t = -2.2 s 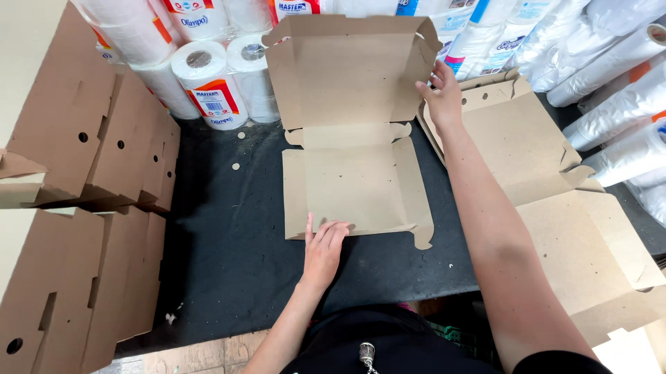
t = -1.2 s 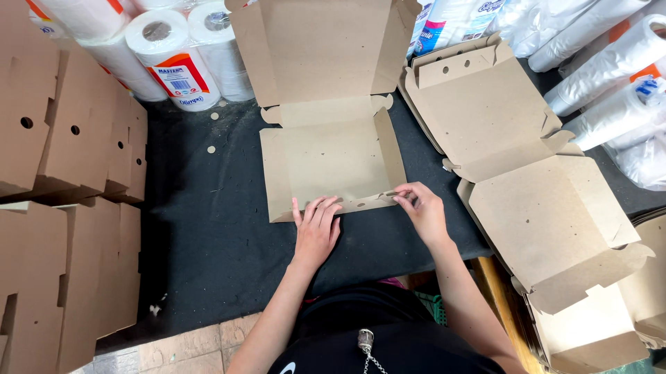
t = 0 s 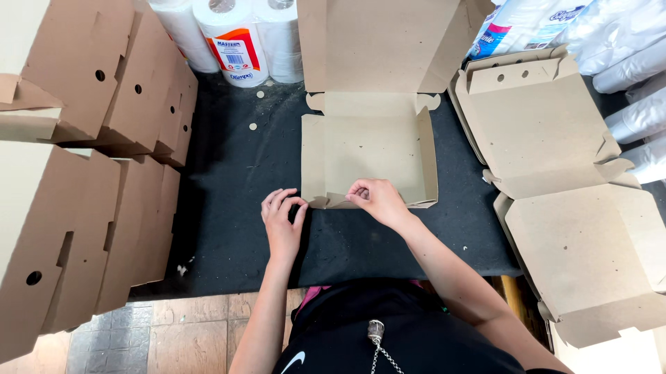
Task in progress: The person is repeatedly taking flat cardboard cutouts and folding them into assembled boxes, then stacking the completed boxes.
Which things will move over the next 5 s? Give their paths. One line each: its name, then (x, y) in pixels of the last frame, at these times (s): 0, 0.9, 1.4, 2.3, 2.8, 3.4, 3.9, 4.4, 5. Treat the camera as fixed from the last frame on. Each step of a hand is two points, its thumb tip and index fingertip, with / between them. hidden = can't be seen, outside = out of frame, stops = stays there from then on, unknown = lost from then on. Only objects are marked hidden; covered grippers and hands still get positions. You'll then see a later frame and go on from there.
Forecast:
brown cardboard folding box: (369, 106) (374, 103) (371, 123) (408, 144) (403, 149) (398, 141) (339, 143) (318, 151) (317, 149)
left hand: (307, 205)/(303, 206) (331, 201)/(328, 198) (263, 187)/(262, 177) (342, 198)/(349, 176) (343, 197)/(348, 174) (351, 188)/(347, 188) (291, 193)/(287, 191) (357, 222)/(363, 198) (361, 195)/(360, 193)
right hand: (348, 199)/(350, 199) (355, 193)/(355, 186) (437, 101)/(465, 91) (444, 199)/(450, 179) (399, 189)/(399, 188) (379, 188)/(383, 195) (381, 211)/(386, 194) (435, 214)/(458, 180) (438, 194)/(440, 193)

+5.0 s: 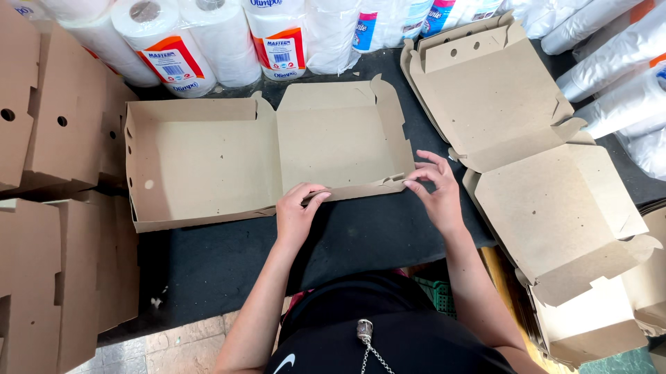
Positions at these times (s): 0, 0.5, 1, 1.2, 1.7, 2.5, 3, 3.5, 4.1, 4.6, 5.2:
brown cardboard folding box: (277, 153) (277, 153) (296, 156) (302, 153) (321, 103) (272, 104) (285, 138) (283, 140) (286, 138) (289, 139) (345, 131)
left hand: (330, 193)/(329, 192) (330, 197)/(329, 197) (295, 69)/(261, 19) (303, 36)/(275, 44) outside (179, 180)/(177, 174) (224, 222)/(215, 221) (289, 206)/(295, 179) (306, 187)/(302, 188) (311, 187)/(307, 187) (336, 214)/(338, 183)
right hand: (406, 181)/(408, 179) (399, 176)/(416, 156) (426, 155)/(428, 116) (435, 152)/(438, 110) (357, 205)/(345, 187) (344, 190)/(336, 179) (357, 174)/(351, 175) (356, 174)/(350, 175) (345, 177)/(345, 177) (341, 178)/(341, 177) (392, 169)/(391, 157)

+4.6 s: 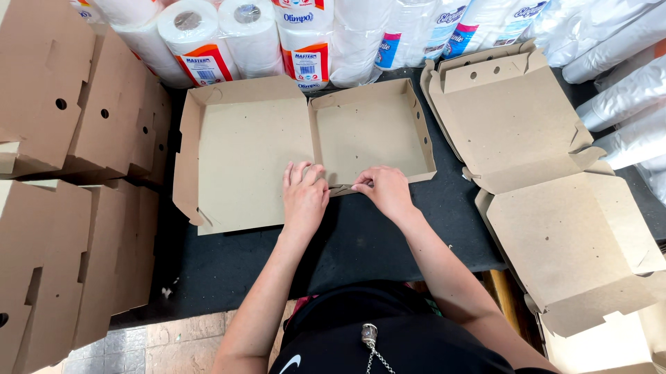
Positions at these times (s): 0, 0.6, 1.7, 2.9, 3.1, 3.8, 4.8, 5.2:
brown cardboard folding box: (309, 146) (363, 142) (381, 142) (383, 140) (379, 143) (369, 138) (358, 179) (358, 181)
left hand: (326, 194)/(322, 194) (349, 223)/(352, 192) (269, 214)/(271, 210) (285, 203)/(278, 200) (278, 193)/(239, 186) (308, 122)/(295, 56) (292, 219)/(291, 188) (300, 219)/(292, 193)
right hand: (356, 188)/(356, 188) (407, 183)/(407, 171) (363, 190)/(360, 191) (359, 189)/(357, 191) (344, 198)/(343, 196) (446, 176)/(456, 161) (414, 220)/(421, 197) (410, 224)/(415, 209)

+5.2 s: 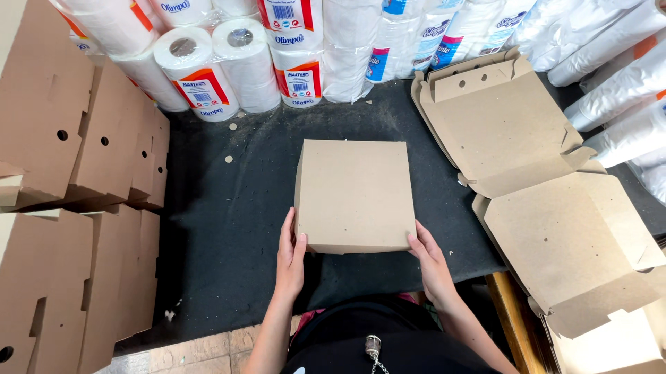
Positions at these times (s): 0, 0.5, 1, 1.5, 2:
brown cardboard folding box: (355, 195) (327, 180) outside outside outside
left hand: (300, 235)/(290, 210) (283, 240)/(265, 211) outside outside outside
right hand: (409, 234)/(413, 219) (393, 216)/(397, 195) (209, 199)/(193, 145) outside outside

